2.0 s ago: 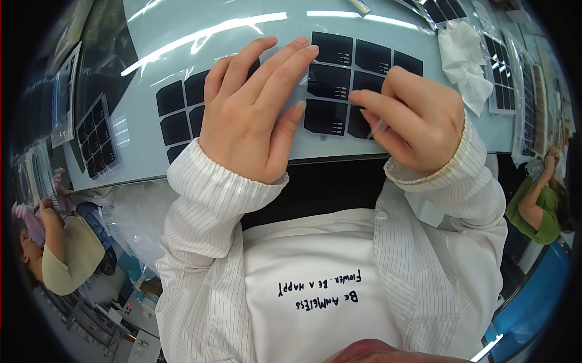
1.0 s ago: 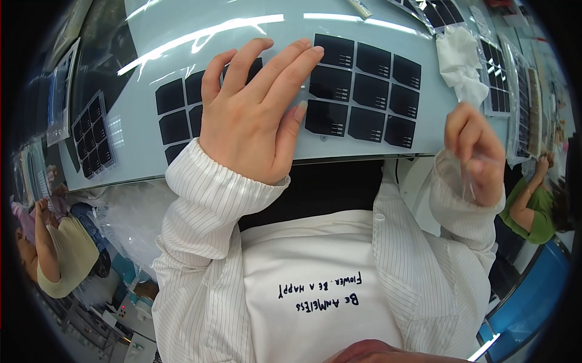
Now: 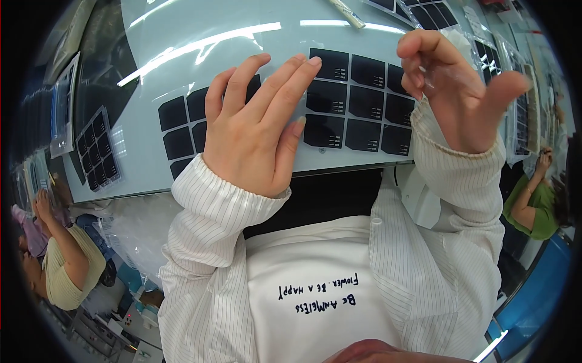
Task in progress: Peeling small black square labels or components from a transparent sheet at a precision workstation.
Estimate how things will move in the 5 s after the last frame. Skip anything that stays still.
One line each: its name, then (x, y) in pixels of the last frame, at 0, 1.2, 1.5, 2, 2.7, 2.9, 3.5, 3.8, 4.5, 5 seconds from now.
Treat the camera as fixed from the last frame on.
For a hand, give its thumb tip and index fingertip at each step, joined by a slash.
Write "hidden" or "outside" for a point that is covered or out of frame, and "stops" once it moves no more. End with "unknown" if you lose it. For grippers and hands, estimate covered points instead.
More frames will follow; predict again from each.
right hand: (520, 85)/(403, 55) (376, 101)/(356, 85) (381, 98)/(367, 83) (387, 103)/(378, 94) (423, 68)/(426, 66) (386, 57)/(376, 49) (366, 62)/(362, 52) (397, 86)/(395, 77) (436, 68)/(437, 64) (399, 74)/(394, 63)

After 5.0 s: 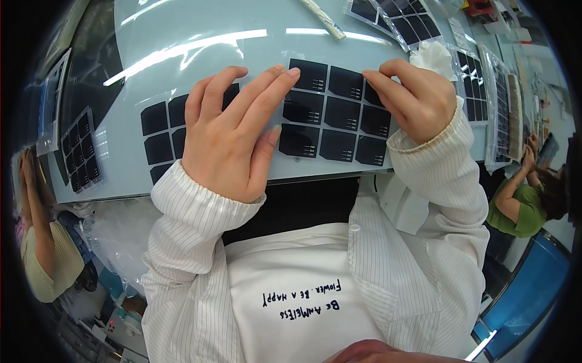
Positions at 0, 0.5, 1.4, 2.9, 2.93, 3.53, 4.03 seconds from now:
small clear protective film: hidden hidden (375, 121) (375, 121) (375, 121) (371, 150) (456, 188)
left hand: (256, 132)/(293, 74) (258, 133)/(293, 74) (261, 131)/(291, 76) (258, 132)/(288, 76) (259, 132)/(286, 76) (259, 132)/(291, 76) (270, 131)/(290, 74)
right hand: (380, 84)/(376, 73) (402, 105)/(401, 96) (392, 109)/(383, 100) (396, 133)/(392, 128) (391, 136)/(387, 127) (384, 158)/(379, 147) (440, 181)/(457, 178)

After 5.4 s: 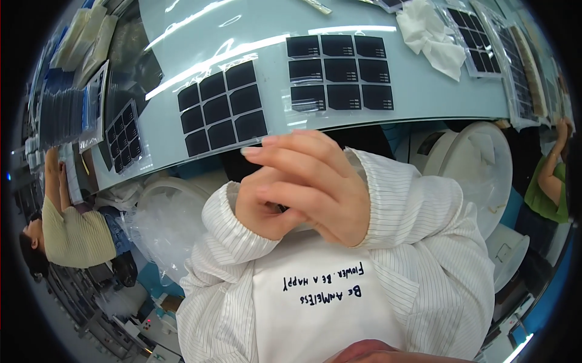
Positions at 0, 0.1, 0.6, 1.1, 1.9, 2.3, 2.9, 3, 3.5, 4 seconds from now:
left hand: (310, 213)/(315, 184) (308, 222)/(316, 198) (288, 226)/(292, 212) (171, 240)/(165, 235) (125, 230)/(121, 233) (199, 152)/(196, 143) (266, 143)/(281, 124) (262, 149)/(282, 126) (276, 151)/(285, 138) (277, 154)/(289, 138)
right hand: (288, 208)/(269, 181) (281, 242)/(261, 187) (310, 310)/(256, 228) (330, 185)/(333, 173) (402, 135)/(414, 114) (405, 131)/(410, 116) (412, 124)/(417, 118) stops

